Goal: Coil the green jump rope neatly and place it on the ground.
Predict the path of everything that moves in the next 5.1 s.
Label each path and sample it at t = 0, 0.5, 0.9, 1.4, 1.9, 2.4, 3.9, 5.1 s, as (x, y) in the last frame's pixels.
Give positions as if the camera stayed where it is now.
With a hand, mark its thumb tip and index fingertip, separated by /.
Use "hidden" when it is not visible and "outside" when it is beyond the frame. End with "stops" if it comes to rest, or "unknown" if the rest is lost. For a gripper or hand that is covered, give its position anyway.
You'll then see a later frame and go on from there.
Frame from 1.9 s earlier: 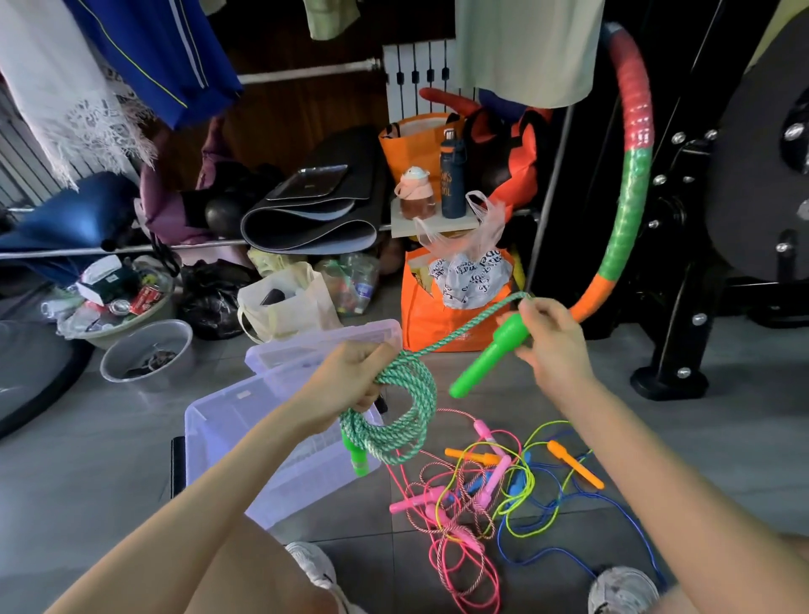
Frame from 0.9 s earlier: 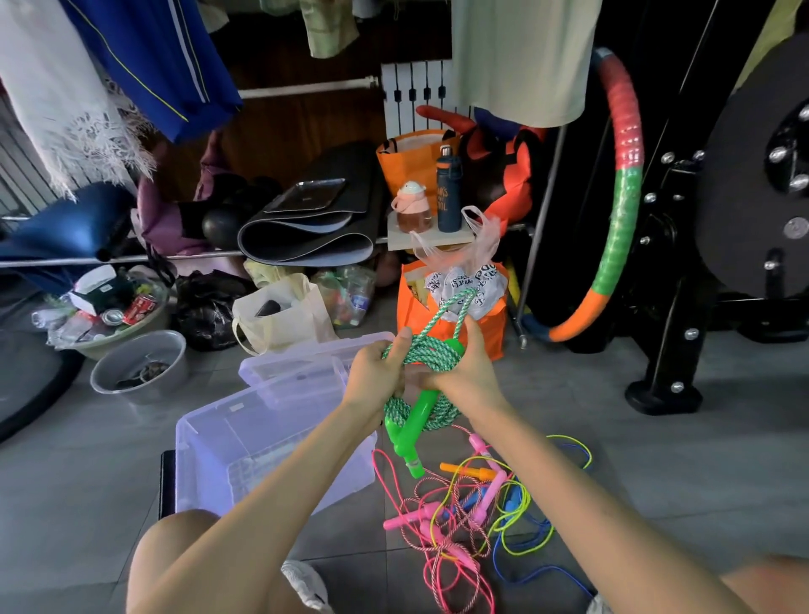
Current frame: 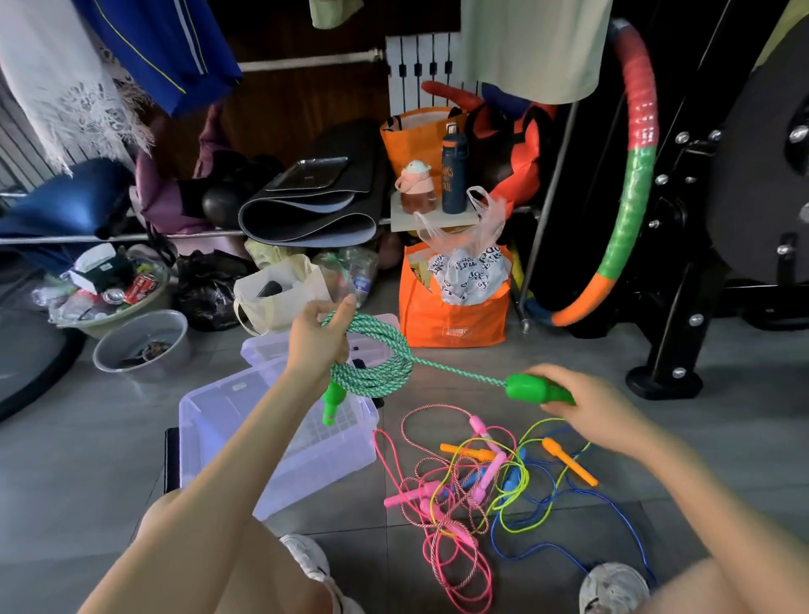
green jump rope: (374, 360) (422, 373) (448, 365) (488, 351) (475, 368) (445, 385) (461, 381) (456, 368)
left hand: (352, 296)/(344, 315) (430, 298)/(419, 322) (396, 297)/(437, 332) (431, 409)/(429, 411) (392, 321)/(409, 323) (398, 332)/(384, 296) (431, 365)/(448, 384) (468, 299)/(452, 320)
right hand: (541, 406)/(515, 377) (458, 382)/(440, 321) (435, 323)/(449, 336) (473, 316)/(473, 317) (466, 341)/(462, 343) (439, 356)/(435, 352) (457, 351)/(455, 348) (472, 336)/(478, 294)

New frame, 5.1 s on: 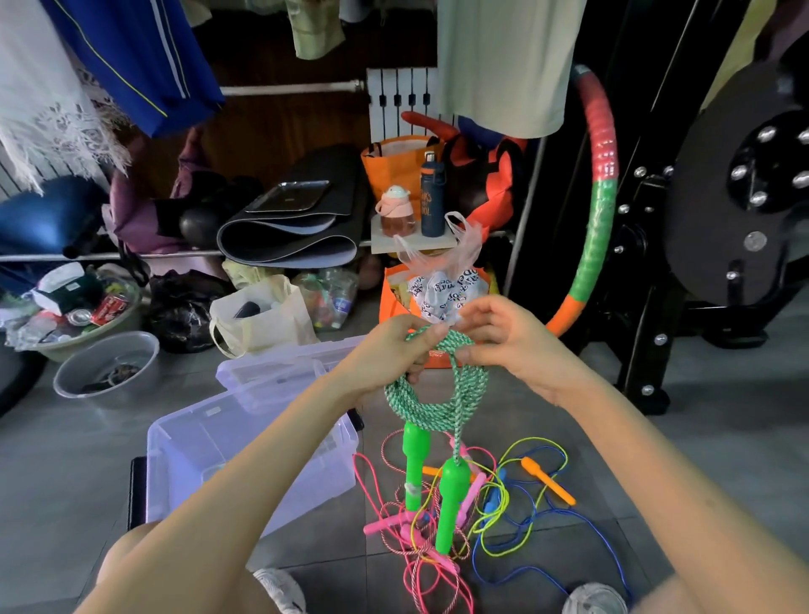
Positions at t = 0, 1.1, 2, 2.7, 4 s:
green jump rope: (436, 390) (423, 380) (432, 341) (373, 363) (441, 338)
left hand: (447, 323)/(432, 343) (405, 340)/(400, 367) (406, 305)/(415, 321) (360, 315)/(350, 337) (427, 386)/(431, 379)
right hand: (451, 358)/(456, 318) (491, 324)/(485, 319) (424, 368)/(477, 284) (490, 438)/(479, 443) (465, 304)/(459, 300)

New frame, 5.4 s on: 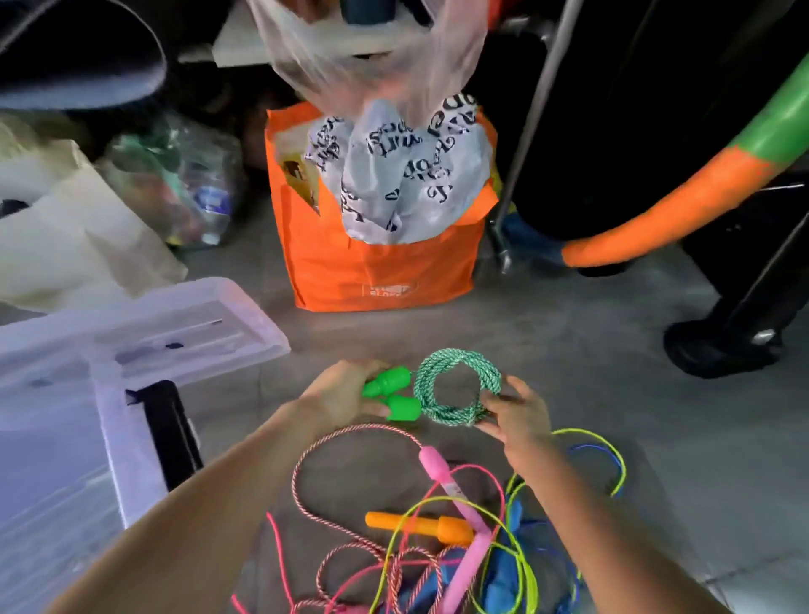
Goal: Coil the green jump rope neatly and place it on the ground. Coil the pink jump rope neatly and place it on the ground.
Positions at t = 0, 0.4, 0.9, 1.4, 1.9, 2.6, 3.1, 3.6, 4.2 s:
green jump rope: (449, 389) (438, 385) (428, 386) stops
pink jump rope with striped cord: (417, 532) (417, 532) (417, 532) (420, 544) (410, 549) hidden hidden hidden hidden
left hand: (387, 416)/(393, 370) (390, 390)/(380, 365) (415, 448)/(400, 455) (447, 453)/(437, 468) (450, 447)/(442, 441) unknown
right hand: (478, 396)/(487, 376) (459, 386)/(466, 377) (486, 529)/(478, 512) (535, 579)/(512, 553) (568, 551)/(547, 516) unknown

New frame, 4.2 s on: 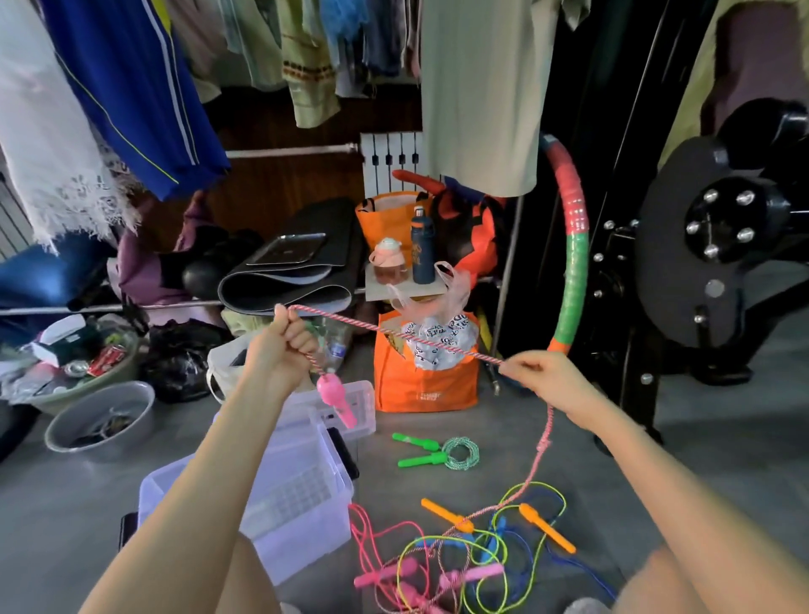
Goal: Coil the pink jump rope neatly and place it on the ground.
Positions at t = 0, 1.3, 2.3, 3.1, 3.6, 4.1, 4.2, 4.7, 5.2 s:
pink jump rope with striped cord: (367, 327) (349, 402) (398, 365) (384, 365) (307, 344) (319, 343) (317, 342) (350, 394) (397, 397)
left hand: (287, 302)/(297, 318) (353, 369)/(361, 340) (376, 363)/(382, 379) (360, 327)/(395, 324) (289, 312)/(305, 297) (306, 319)/(315, 334) (305, 318)/(312, 334) (333, 350)/(337, 367) (374, 374)/(381, 389)
right hand: (500, 370)/(498, 374) (385, 410)/(360, 416) (428, 330)/(426, 351) (440, 359)/(436, 377) (468, 427)/(467, 434) (401, 165)/(406, 185) (391, 200)/(400, 222) (374, 374)/(368, 384) (379, 314)/(397, 348)

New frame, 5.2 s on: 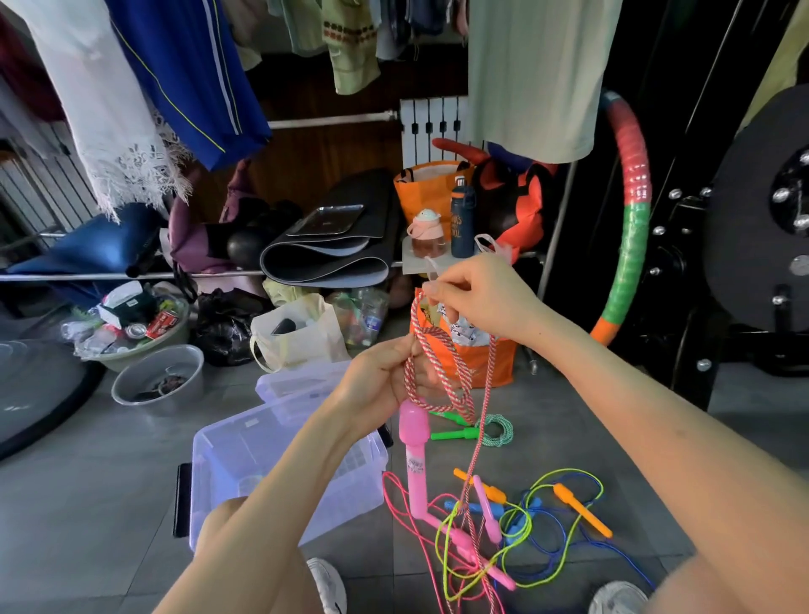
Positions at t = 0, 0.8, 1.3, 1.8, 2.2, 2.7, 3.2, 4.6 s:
pink jump rope with striped cord: (439, 367) (449, 366) (416, 373) (407, 387) (414, 384) (373, 367) (397, 397) (445, 398)
left hand: (416, 343)/(424, 358) (432, 343)/(452, 360) (398, 335)/(401, 354) (400, 352)/(395, 368) (397, 349)/(392, 364) (363, 330)/(356, 343) (386, 347)/(393, 368) (435, 362)/(453, 387)
right hand: (424, 280)/(443, 316) (458, 292)/(457, 313) (491, 347)/(489, 346) (497, 298)/(499, 310) (457, 157)/(479, 178) (520, 466)/(510, 445) (423, 360)/(426, 371) (467, 362)/(464, 366)

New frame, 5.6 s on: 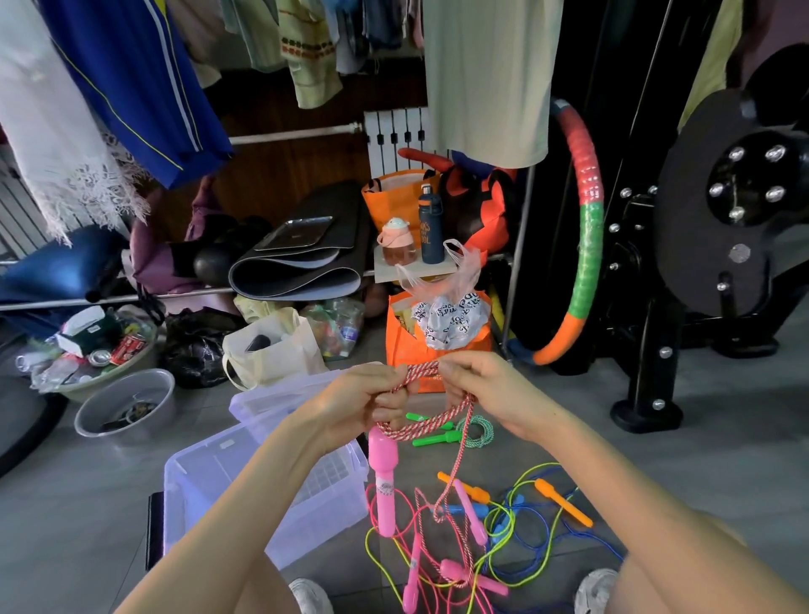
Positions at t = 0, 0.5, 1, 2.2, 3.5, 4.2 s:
pink jump rope with striped cord: (423, 403) (344, 338) (333, 354) (393, 408) (325, 383) (351, 385)
left hand: (411, 368)/(416, 391) (317, 294)/(318, 306) (309, 317)/(315, 332) (387, 372)/(407, 392) (306, 346)/(304, 360) (325, 350)/(330, 363)
right hand: (436, 365)/(436, 385) (477, 429)/(473, 438) (442, 196)/(428, 205) (374, 346)/(386, 371) (506, 414)/(506, 422) (434, 287)/(451, 303)

